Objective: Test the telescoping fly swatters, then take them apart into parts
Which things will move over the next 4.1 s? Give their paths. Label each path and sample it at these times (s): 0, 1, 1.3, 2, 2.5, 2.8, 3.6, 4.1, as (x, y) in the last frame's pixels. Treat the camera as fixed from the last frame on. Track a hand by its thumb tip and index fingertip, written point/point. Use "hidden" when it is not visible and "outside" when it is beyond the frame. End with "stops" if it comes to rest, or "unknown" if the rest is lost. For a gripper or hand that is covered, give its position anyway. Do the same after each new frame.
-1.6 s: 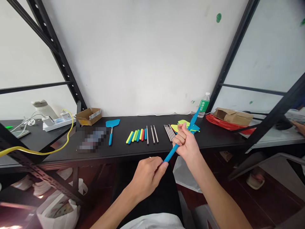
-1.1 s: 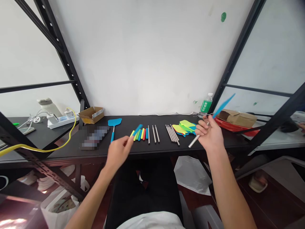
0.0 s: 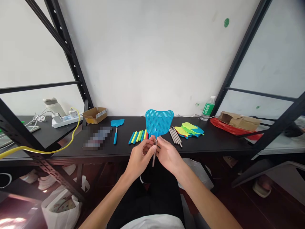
blue fly swatter head: (159, 122) (182, 118) (187, 127) stops
telescoping metal rod: (154, 155) (144, 174) (141, 169) (148, 141) (164, 134) (163, 136) hidden hidden
blue fly swatter head: (117, 122) (117, 122) (117, 122) (117, 122) (117, 122) (116, 125) (194, 122) (192, 120)
blue handle grip: (115, 138) (115, 138) (115, 138) (115, 138) (114, 140) (117, 139) (158, 141) (159, 145)
telescoping metal rod: (116, 129) (116, 129) (116, 129) (116, 129) (116, 129) (117, 132) (173, 133) (174, 134)
left hand: (155, 146)/(157, 145) (158, 148)/(158, 159) (149, 141)/(153, 149) (136, 136)/(137, 133) (117, 140)/(115, 140) (118, 140)/(119, 136) (155, 147)/(153, 145) (154, 151)/(151, 153)
right hand: (157, 138)/(154, 139) (179, 125)/(179, 129) (191, 127)/(195, 126) (148, 147)/(151, 156) (166, 137)/(170, 141) (164, 135)/(168, 141) (175, 126)/(170, 133) (175, 126)/(171, 135)

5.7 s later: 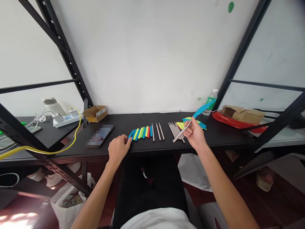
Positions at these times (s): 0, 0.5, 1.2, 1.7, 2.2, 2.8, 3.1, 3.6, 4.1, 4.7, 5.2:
blue fly swatter head: (204, 108) (179, 111) (142, 128) (143, 125) (138, 127) (102, 114) (104, 113) (121, 119) (156, 131) (195, 123) (198, 122)
telescoping metal rod: (182, 132) (174, 144) (169, 170) (164, 169) (153, 143) (170, 158) (168, 132) hidden hidden hidden hidden
left hand: (130, 138)/(127, 142) (130, 139)/(128, 139) (149, 142)/(155, 147) (151, 139)/(152, 145) (149, 138)/(150, 141) (117, 125)/(119, 126) (120, 126)/(122, 128) (133, 132)/(133, 139) (155, 147)/(156, 149) (146, 141)/(147, 143) (133, 140)/(129, 132)
right hand: (193, 115)/(187, 125) (174, 124)/(171, 126) (156, 143)/(160, 150) (151, 142)/(153, 151) (151, 143)/(150, 152) (156, 138)/(155, 144) (162, 123)/(165, 116) (162, 121)/(163, 116) (163, 133)/(164, 139) (179, 129)/(178, 132) (178, 132)/(179, 131)

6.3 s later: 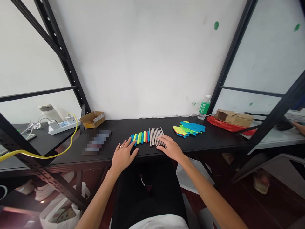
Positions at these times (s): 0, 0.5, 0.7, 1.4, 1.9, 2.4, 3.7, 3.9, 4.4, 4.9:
bunch of metal rods: (157, 136) (162, 137) (162, 137) (162, 137) (162, 137) (162, 137) (154, 139) stops
right hand: (157, 146)/(157, 138) (179, 132)/(183, 124) (179, 131)/(182, 127) (180, 131)/(183, 128) (183, 131)/(183, 128) (185, 128)/(191, 125) (169, 150)/(167, 146) (163, 148)/(161, 145) (161, 146)/(158, 141) (159, 147)/(158, 139)

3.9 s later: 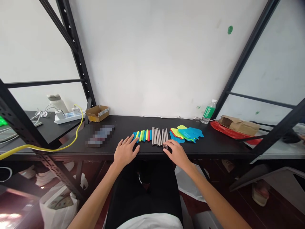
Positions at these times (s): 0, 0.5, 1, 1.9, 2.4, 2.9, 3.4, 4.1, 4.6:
left hand: (138, 146)/(138, 138) (138, 146)/(138, 138) (138, 146)/(138, 138) (138, 146)/(138, 138) (142, 146)/(142, 137) (155, 145)/(154, 137) (147, 143)/(145, 136) (151, 140)/(151, 134) (152, 141)/(151, 135)
right hand: (165, 148)/(163, 145) (163, 146)/(160, 140) (161, 146)/(160, 139) (161, 143)/(157, 140) (160, 144)/(158, 138) (160, 143)/(159, 138) (160, 143)/(159, 139) (159, 145)/(158, 137) (163, 142)/(164, 133)

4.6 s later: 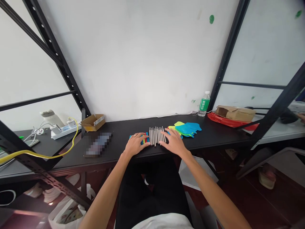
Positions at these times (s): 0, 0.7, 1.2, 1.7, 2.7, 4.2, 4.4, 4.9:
left hand: (150, 143)/(149, 137) (150, 145)/(149, 137) (170, 144)/(169, 135) (170, 143)/(167, 136) (130, 141)/(127, 141) (124, 147)/(124, 145) stops
right hand: (161, 141)/(161, 132) (179, 132)/(184, 125) (176, 135)/(179, 127) (181, 130)/(183, 129) (180, 132)/(182, 129) (167, 142)/(171, 146) (168, 142)/(172, 147) (169, 138)/(172, 145)

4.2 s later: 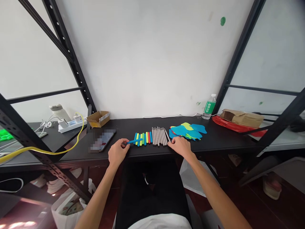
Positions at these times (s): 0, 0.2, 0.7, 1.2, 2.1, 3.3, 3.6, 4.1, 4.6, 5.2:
telescoping metal rod: (168, 135) (168, 135) (169, 135) (169, 134) (169, 132) (168, 133) (167, 132) (167, 132) (168, 130) (176, 127)
right hand: (171, 143)/(174, 147) (172, 142)/(175, 148) (172, 138)/(176, 146) (172, 137)/(173, 143) (173, 134)/(173, 140) (173, 134)/(173, 139) (173, 133)/(173, 139) (173, 133)/(173, 139) (174, 131)/(174, 137) (170, 135)/(170, 137)

